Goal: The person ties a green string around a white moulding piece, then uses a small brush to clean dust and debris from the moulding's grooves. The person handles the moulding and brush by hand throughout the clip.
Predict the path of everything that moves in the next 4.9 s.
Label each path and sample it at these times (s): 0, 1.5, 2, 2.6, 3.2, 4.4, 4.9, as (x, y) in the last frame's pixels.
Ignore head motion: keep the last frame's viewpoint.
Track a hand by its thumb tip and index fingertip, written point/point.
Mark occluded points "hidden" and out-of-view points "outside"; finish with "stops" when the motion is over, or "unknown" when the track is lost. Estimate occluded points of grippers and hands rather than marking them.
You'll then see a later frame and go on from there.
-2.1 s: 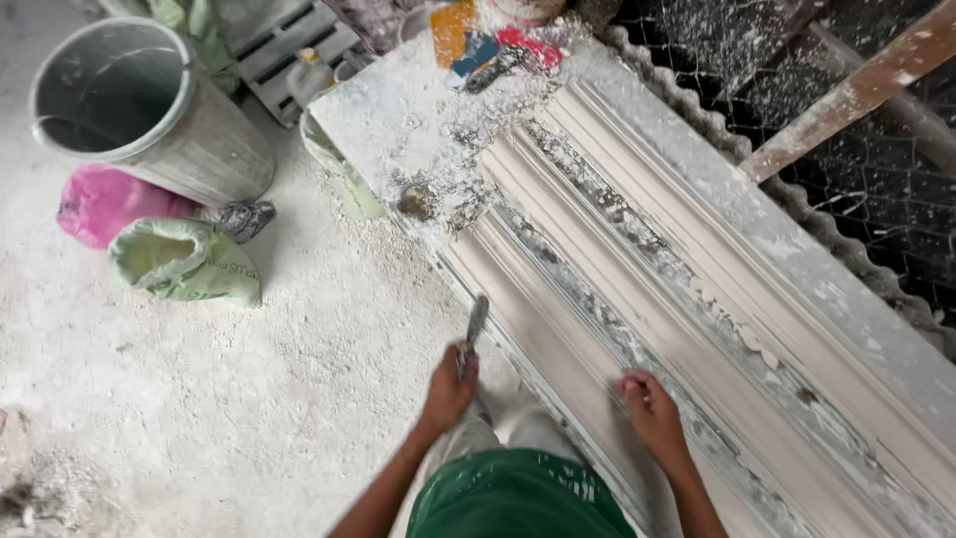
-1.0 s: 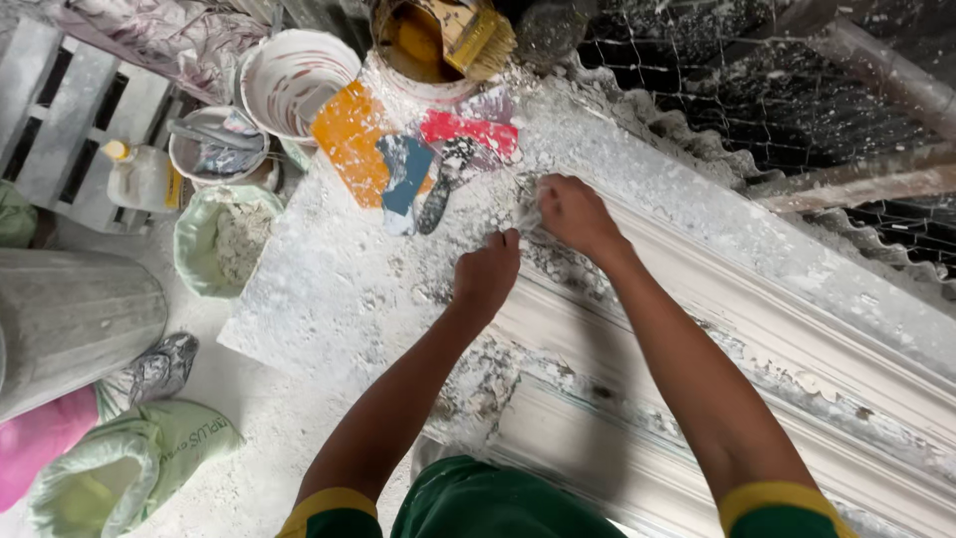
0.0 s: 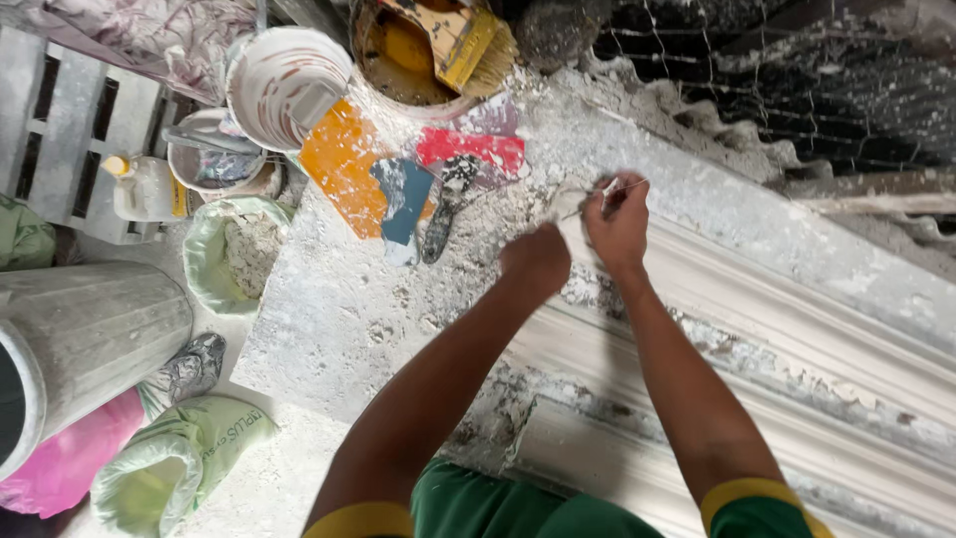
metal putty knife with plaster-spattered purple handle: (586, 203) (580, 224) (650, 241) (611, 222) (620, 209) (658, 235) (822, 296)
left hand: (551, 242)/(543, 238) (544, 218)/(536, 217) (642, 250)/(631, 218) (577, 235)/(578, 218) (626, 227)/(625, 219) (669, 242)/(676, 226) (820, 316)/(819, 296)
right hand: (592, 189)/(607, 177) (593, 215)/(591, 223) (647, 288)/(655, 236) (640, 247)/(614, 211) (635, 328)/(646, 277) (765, 377)/(795, 361) (802, 400)/(842, 380)

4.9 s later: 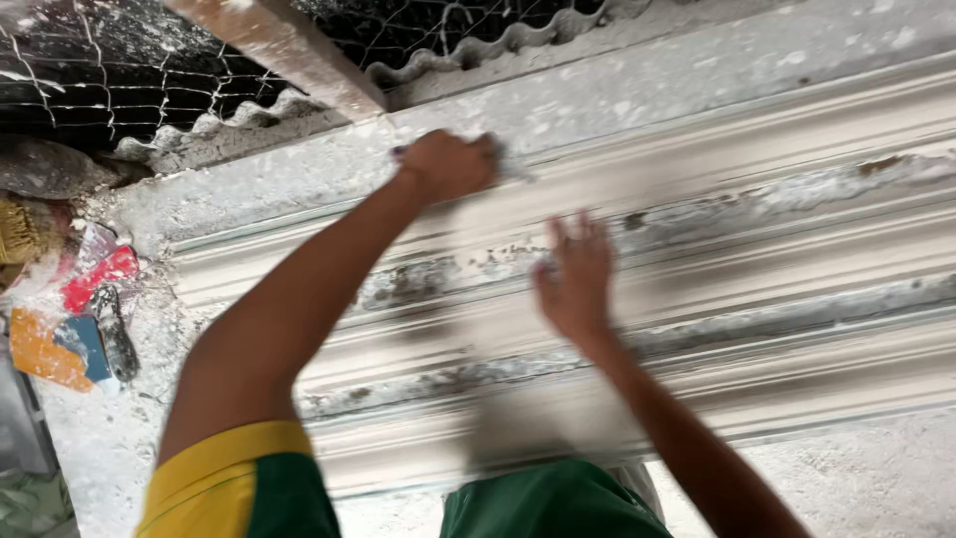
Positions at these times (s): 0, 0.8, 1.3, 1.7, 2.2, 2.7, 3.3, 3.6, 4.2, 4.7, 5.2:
metal putty knife with plaster-spattered purple handle: (478, 160) (638, 135) (953, 44) (933, 51) outside outside outside outside outside (922, 378) (695, 464)
left hand: (487, 179)/(484, 159) (645, 138)/(637, 134) (950, 53)/(945, 35) (934, 66)/(919, 60) outside outside outside outside outside outside/(905, 378) (730, 473)/(689, 463)
right hand: (546, 259)/(559, 217) (767, 194)/(813, 149) outside outside outside outside outside outside outside outside (845, 249)/(853, 195)

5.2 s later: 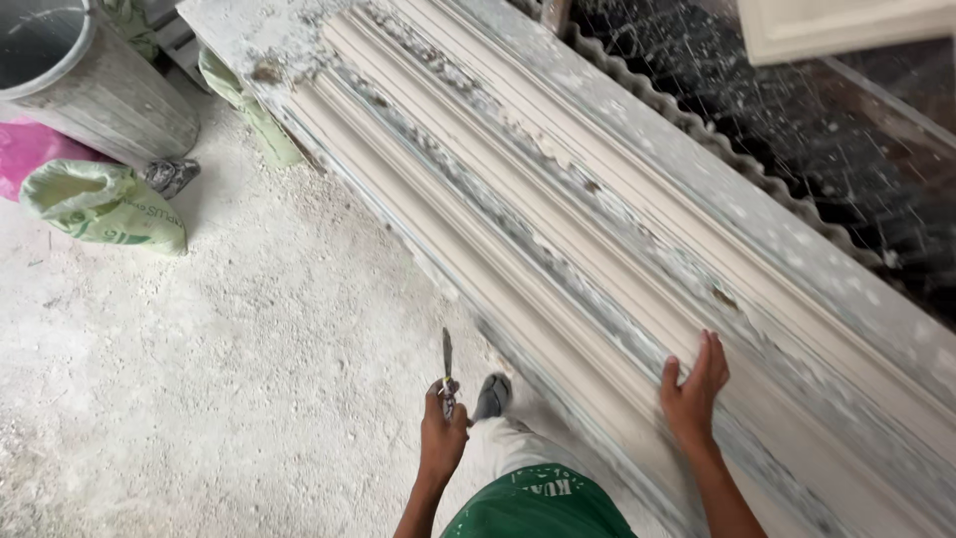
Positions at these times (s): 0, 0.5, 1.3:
metal putty knife with plaster-spattered purple handle: (448, 380) (395, 178) (432, 66)
left hand: (458, 404)/(444, 381) (406, 196)/(391, 178) (447, 88)/(431, 72)
right hand: (666, 354)/(701, 326) (575, 150)/(600, 126) (554, 141)/(579, 133)

